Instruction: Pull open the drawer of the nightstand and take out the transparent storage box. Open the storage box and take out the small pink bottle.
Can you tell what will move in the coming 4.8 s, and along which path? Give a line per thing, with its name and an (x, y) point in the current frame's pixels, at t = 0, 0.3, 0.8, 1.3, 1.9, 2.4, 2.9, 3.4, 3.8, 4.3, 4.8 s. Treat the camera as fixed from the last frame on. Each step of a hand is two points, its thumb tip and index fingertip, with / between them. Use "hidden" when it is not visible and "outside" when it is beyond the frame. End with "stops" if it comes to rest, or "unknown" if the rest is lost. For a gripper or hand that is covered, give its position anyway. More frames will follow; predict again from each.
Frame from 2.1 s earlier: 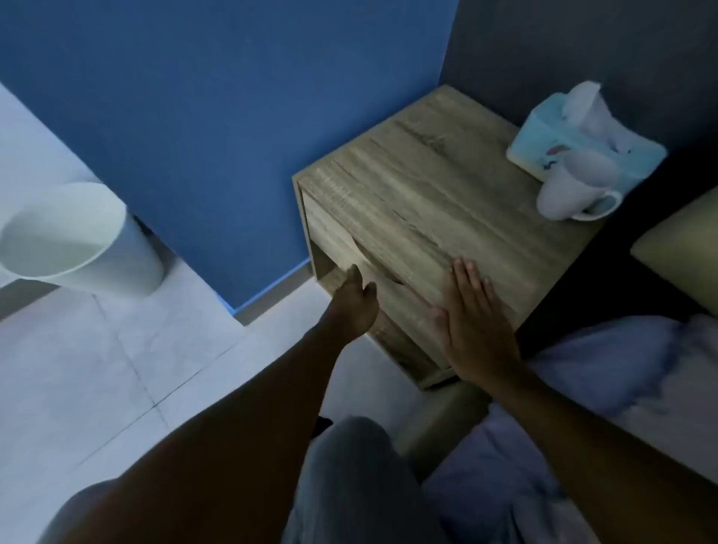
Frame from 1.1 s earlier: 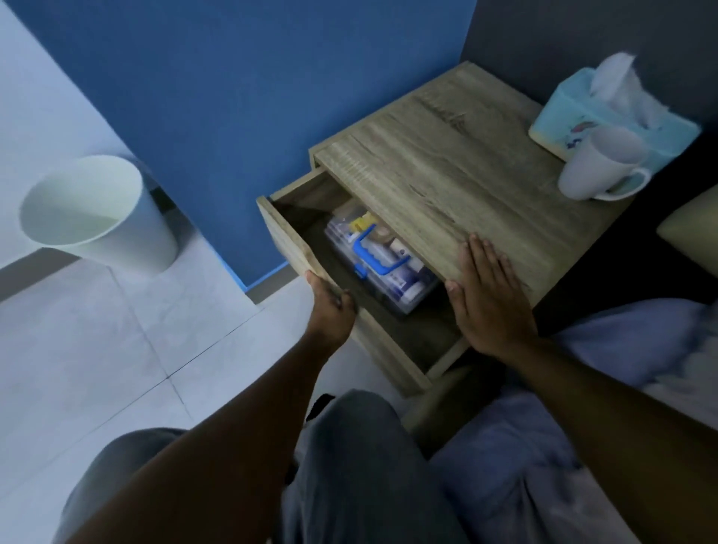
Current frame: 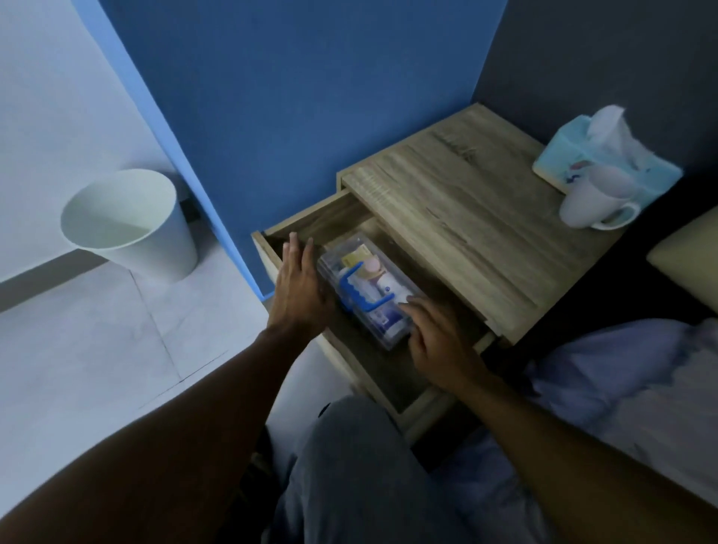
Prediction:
transparent storage box with blue handle: (371, 289) (374, 289) (367, 280) (395, 153) (406, 159) (402, 151) (400, 154) (408, 157) (405, 162) stops
pink bottle cap: (371, 265) (371, 265) (363, 251) (390, 118) (402, 132) (403, 129) (403, 129) (403, 129) (403, 129) (403, 135) (412, 115)
left hand: (332, 287)/(309, 236) (344, 269)/(328, 242) (331, 245)/(316, 241) (344, 98)/(327, 92) (363, 123)/(352, 125) (382, 158)/(374, 172) (366, 184)/(364, 163) (397, 174)/(378, 147) (391, 183)/(379, 149) (386, 179)/(379, 150) (383, 171)/(379, 145)
right hand: (411, 328)/(402, 302) (408, 304)/(439, 291) (406, 293)/(427, 286) (449, 162)/(451, 172) (451, 153)/(471, 156) (408, 197)/(452, 141) (413, 182)/(447, 135) (512, 116)/(539, 80) (479, 149)/(524, 129) (404, 140)/(395, 127) (411, 121)/(409, 107)

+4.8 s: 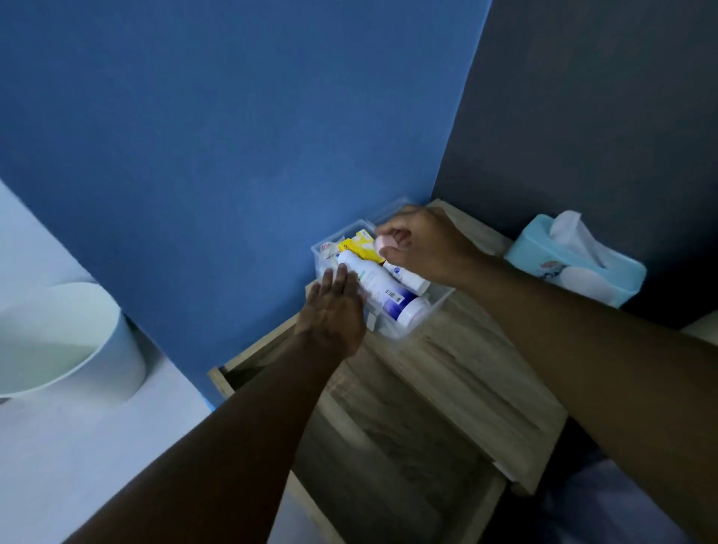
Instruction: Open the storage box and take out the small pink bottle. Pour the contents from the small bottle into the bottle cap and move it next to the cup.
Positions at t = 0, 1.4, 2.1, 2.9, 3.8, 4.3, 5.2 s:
small clear bottle: hidden (517, 349) (487, 350) (485, 364) stops
pink bottle cap: (386, 243) (555, 342) (561, 355) (522, 388) stops
white mug: (586, 285) (586, 285) (586, 285) (586, 285) (586, 285) (573, 298) (542, 334)
left hand: (359, 297)/(352, 265) (509, 337)/(560, 340) (497, 362)/(486, 340) (492, 367)/(482, 340) (466, 398)/(458, 356) stops
right hand: (385, 248)/(381, 232) (537, 360)/(549, 346) (550, 370)/(559, 356) (518, 402)/(541, 368) (573, 349)/(567, 337) (557, 302)/(598, 273) (510, 341)/(541, 287)

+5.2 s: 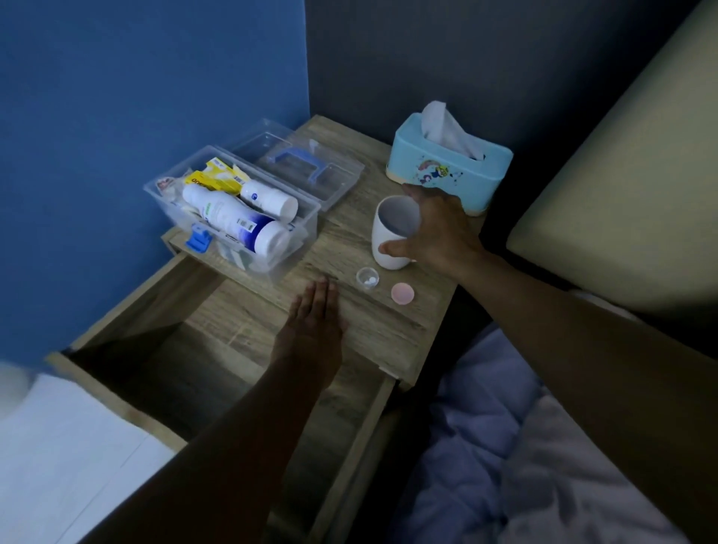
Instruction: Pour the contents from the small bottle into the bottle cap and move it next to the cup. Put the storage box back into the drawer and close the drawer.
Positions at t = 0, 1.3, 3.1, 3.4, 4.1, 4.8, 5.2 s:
transparent storage box with blue handle: (236, 209) (234, 209) (208, 197) (210, 199) (224, 206) (170, 316) (203, 384)
left hand: (343, 320)/(332, 277) (209, 265)/(182, 211) unknown
right hand: (377, 248)/(405, 187) (332, 139)/(318, 154) (247, 250)/(243, 207) (245, 250)/(240, 207) (274, 197)/(302, 207) (265, 298)/(303, 278) (274, 387)/(312, 357)

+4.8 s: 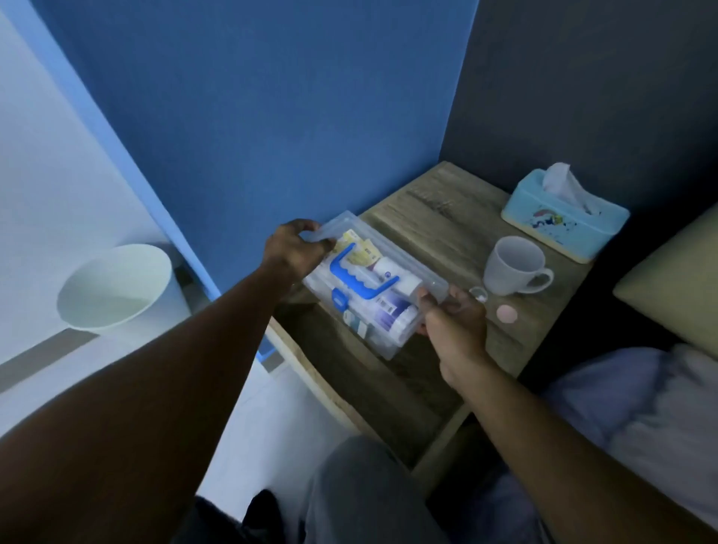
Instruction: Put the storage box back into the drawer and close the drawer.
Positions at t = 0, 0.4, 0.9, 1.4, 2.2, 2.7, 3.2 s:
wooden nightstand drawer: (370, 376) (370, 376) (370, 376) (370, 376) (363, 365) (381, 344) (393, 328)
transparent storage box with blue handle: (370, 284) (367, 337) (369, 346) (375, 349) (375, 349) (375, 349) hidden
left hand: (334, 234)/(319, 225) (337, 301)/(321, 290) (339, 320)/(333, 307) (333, 335)/(320, 299) (348, 370)/(309, 339) (388, 334)/(350, 306) (410, 316)/(372, 292)
right hand: (420, 288)/(442, 281) (404, 356)/(430, 345) (401, 366)/(426, 356) (408, 371)/(428, 341) (492, 383)/(470, 334) (487, 378)/(470, 335) (482, 376)/(469, 335)

